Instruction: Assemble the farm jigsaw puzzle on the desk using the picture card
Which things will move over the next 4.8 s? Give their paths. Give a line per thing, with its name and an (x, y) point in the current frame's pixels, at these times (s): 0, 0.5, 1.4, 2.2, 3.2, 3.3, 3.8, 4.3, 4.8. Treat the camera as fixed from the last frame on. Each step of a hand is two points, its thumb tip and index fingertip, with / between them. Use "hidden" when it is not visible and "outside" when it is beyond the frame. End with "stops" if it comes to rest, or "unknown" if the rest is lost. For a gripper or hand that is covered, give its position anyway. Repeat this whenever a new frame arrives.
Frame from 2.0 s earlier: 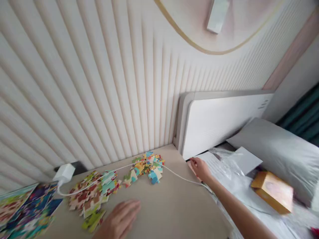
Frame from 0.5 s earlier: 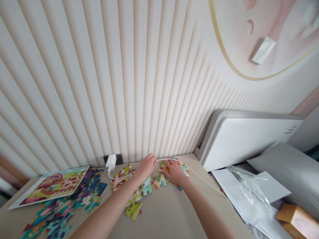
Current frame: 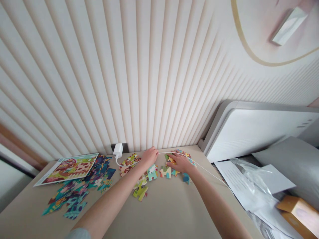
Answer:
white charging cable: (159, 153) (159, 155) (157, 161) stops
pile of green, red and brown farm puzzle pieces: (141, 175) (141, 175) (141, 175) (141, 175) (138, 182) (138, 182) (138, 183) (139, 184) (141, 193)
pile of yellow, orange and blue puzzle pieces: (179, 165) (183, 170) stops
left hand: (158, 154)/(157, 156) (159, 159)/(158, 154) (134, 188)/(136, 173) (134, 190)/(136, 175) (134, 184)/(136, 173) (135, 182)/(134, 170) (136, 173)/(134, 159) (136, 176)/(138, 163) (131, 188)/(136, 172)
right hand: (168, 164)/(168, 155) (175, 165)/(172, 158) (165, 195)/(163, 185) (169, 197)/(166, 188) (146, 175)/(147, 171) (144, 173)/(147, 164) (141, 172)/(149, 159) (141, 173)/(147, 158) (143, 182)/(147, 168)

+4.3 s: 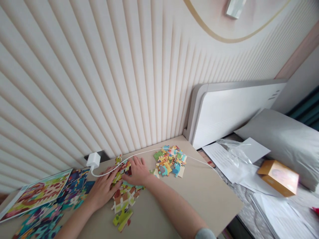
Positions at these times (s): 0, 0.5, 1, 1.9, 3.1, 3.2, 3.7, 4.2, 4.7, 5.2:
pile of green, red and brown farm puzzle pieces: (123, 189) (124, 198) (123, 204) (117, 232) outside outside outside outside outside outside
left hand: (119, 182)/(120, 168) (114, 196)/(118, 178) (119, 186)/(121, 171) (107, 219)/(112, 198) (115, 210)/(120, 191) (113, 212)/(120, 194) (110, 194)/(116, 179) (108, 190)/(116, 189) (86, 237)/(98, 212) outside
right hand: (122, 178)/(128, 160) (123, 187)/(128, 172) (127, 180)/(127, 172) (116, 204)/(118, 188) (128, 194)/(127, 186) (125, 195)/(124, 186) (127, 186)/(127, 176) (139, 180)/(137, 174) (152, 175)/(151, 169) (132, 230)/(126, 207)

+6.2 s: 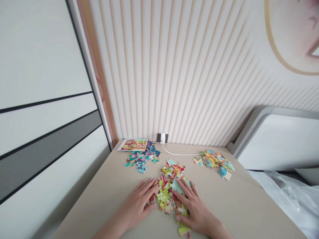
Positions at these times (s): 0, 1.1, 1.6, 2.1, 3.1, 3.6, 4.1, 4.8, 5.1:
farm picture card: (134, 145) hidden (136, 140) (170, 162) (170, 158) (167, 156) (167, 156) stops
right hand: (178, 218)/(174, 189) (182, 200)/(179, 185) (182, 192)/(177, 182) (184, 164)/(178, 161) (184, 163)/(181, 161) (183, 164)/(181, 163) (183, 164)/(181, 163) stops

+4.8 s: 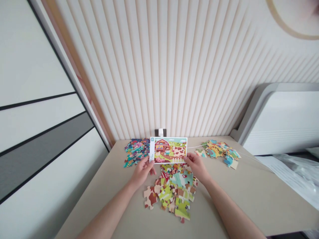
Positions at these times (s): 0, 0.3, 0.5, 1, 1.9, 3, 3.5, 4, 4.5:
farm picture card: (168, 150) (169, 149) (169, 149) (186, 133) (175, 134) stops
white charging cable: (192, 147) (192, 147) (192, 147) (192, 147) (192, 147) (192, 147) (192, 147) (196, 140) (198, 151)
pile of yellow, orange and blue puzzle pieces: (221, 151) (221, 151) (221, 151) (221, 151) (221, 151) (223, 151) (225, 151) (225, 149) (222, 143)
left hand: (154, 161)/(156, 158) (153, 160)/(155, 161) (153, 160)/(156, 159) (162, 173)/(167, 165) (159, 168)/(162, 158) (151, 163)/(153, 156) (182, 155)/(187, 154) (192, 142)/(195, 144) (195, 151)/(197, 155)
right hand: (184, 157)/(183, 159) (184, 157)/(182, 159) (185, 156)/(183, 158) (196, 139)/(197, 142) (182, 149)/(181, 148) (205, 155)/(202, 150) (211, 161)/(206, 155) (211, 158)/(209, 153) (212, 149)/(209, 144)

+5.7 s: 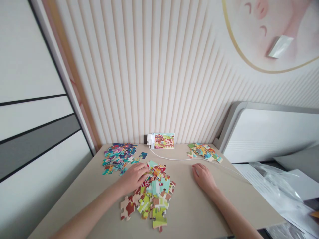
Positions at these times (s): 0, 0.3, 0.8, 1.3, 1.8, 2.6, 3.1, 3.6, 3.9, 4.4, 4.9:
light blue puzzle piece: (165, 185) (163, 183) (159, 180) (164, 177) (168, 168) (169, 172) (167, 169) (166, 176) (158, 180) (161, 180) (161, 180)
left hand: (148, 174)/(151, 174) (145, 192)/(150, 173) (145, 190)/(150, 177) (143, 185)/(147, 173) (143, 183)/(146, 172) (144, 187)/(146, 176) (143, 187)/(146, 175) (143, 186)/(148, 172) (138, 171)/(145, 164) (140, 161)/(146, 158) (146, 168)/(148, 166)
right hand: (194, 168)/(192, 167) (155, 183)/(153, 170) (160, 188)/(159, 173) (168, 175)/(169, 177) (174, 165)/(173, 164) (171, 175)/(172, 174) (170, 170)/(169, 171) (169, 176)/(167, 176) (163, 176)/(160, 171) (159, 169)/(156, 163) (162, 171)/(158, 167)

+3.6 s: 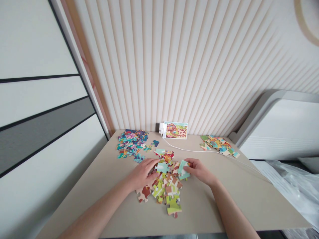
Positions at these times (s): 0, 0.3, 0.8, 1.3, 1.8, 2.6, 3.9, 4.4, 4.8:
light blue puzzle piece: (183, 167) (176, 171) (179, 171) (179, 171) (179, 171) (179, 171) hidden hidden hidden
red barn puzzle piece: hidden hidden (170, 157) (174, 158) (180, 154) (175, 153) hidden (203, 164) (203, 164)
left hand: (158, 173)/(162, 161) (151, 158)/(157, 152) (153, 149)/(158, 146) (159, 156)/(161, 154) (161, 156)/(164, 158) (166, 161)/(168, 156) (165, 165)/(169, 156) (165, 166)/(169, 158) (161, 170)/(166, 156)
right hand: (184, 167)/(181, 166) (177, 166)/(174, 161) (172, 159)/(169, 152) (175, 160)/(171, 156) (183, 154)/(182, 149) (182, 152)/(179, 150) (181, 178)/(175, 162) (185, 175)/(179, 162) (186, 175)/(180, 167)

